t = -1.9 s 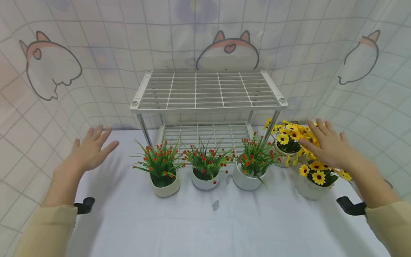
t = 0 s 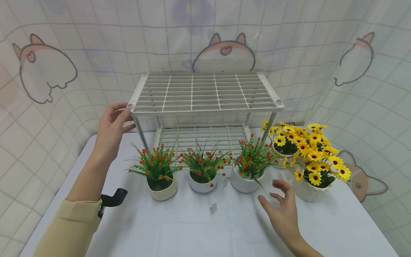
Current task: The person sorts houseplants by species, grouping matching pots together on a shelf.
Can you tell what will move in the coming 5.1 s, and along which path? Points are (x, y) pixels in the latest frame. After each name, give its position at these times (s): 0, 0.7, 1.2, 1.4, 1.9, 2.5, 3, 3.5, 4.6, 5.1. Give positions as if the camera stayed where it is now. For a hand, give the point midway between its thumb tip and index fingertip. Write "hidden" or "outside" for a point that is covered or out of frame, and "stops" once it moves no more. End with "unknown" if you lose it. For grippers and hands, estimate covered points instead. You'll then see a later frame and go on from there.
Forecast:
red-flowered plant in large ribbed white pot: (247, 176) (248, 176) (248, 175) (248, 175) (249, 175) (257, 170) (262, 157) (246, 126) (187, 75) (162, 72)
right hand: (264, 185) (251, 174) (248, 170) (248, 170) (249, 169) (256, 167) (261, 151) (247, 122) (188, 74) (167, 71)

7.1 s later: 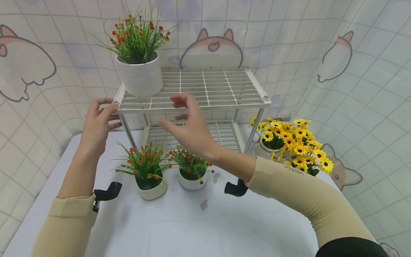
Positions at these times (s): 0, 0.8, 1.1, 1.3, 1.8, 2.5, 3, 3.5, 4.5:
red-flowered plant in small round white pot: (193, 174) (193, 174) (193, 174) (193, 174) (193, 174) (193, 173) (195, 173) (205, 168) (213, 135)
right hand: (167, 109) (217, 145) (223, 163) (218, 171) (204, 175) (196, 172) (197, 172) (206, 167) (214, 133)

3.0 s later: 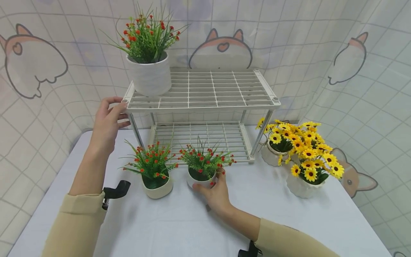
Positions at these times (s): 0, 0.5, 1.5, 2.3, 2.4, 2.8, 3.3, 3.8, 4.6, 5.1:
red-flowered plant in small round white pot: (202, 173) (211, 169) (222, 136) (212, 82) (211, 80) (201, 73) (198, 69) (201, 68) stops
right hand: (203, 173) (212, 168) (222, 134) (214, 87) (211, 85) (203, 76) (200, 73) (204, 74) (209, 86) (205, 127)

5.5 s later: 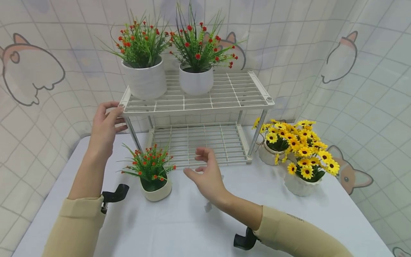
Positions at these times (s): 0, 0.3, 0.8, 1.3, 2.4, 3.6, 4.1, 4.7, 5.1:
red-flowered plant in cream "Life" pot: (155, 182) (155, 182) (155, 182) (155, 182) (158, 180) (189, 168) (210, 161) (230, 158) (242, 149)
right hand: (190, 157) (182, 176) (170, 184) (166, 180) (162, 179) (194, 169) (214, 163) (234, 160) (246, 149)

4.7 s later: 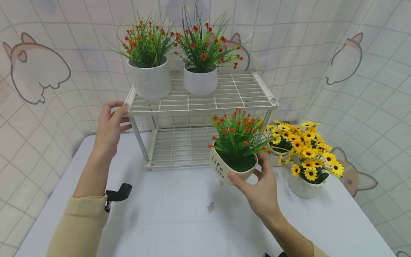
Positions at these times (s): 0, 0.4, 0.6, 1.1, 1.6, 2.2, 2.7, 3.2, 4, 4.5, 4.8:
red-flowered plant in cream "Life" pot: (234, 158) (246, 149) (252, 140) (262, 109) (261, 84) (249, 76) (246, 71) stops
right hand: (237, 160) (250, 149) (256, 141) (266, 112) (263, 88) (252, 78) (248, 73) (255, 77) (265, 131) (265, 165) (275, 175)

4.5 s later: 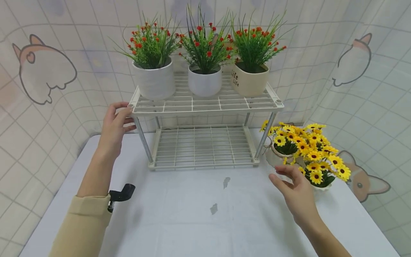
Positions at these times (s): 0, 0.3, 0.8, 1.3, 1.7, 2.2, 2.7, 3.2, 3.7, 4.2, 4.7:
yellow daisies in textured white pot: (317, 177) (317, 177) (317, 177) (317, 177) (315, 178) (315, 177) (316, 178) (316, 179) (294, 178) (260, 171) (222, 163)
right hand: (270, 167) (279, 178) (301, 186) (316, 184) (315, 177) (312, 177) (313, 178) (313, 180) (290, 178) (258, 172) (223, 163)

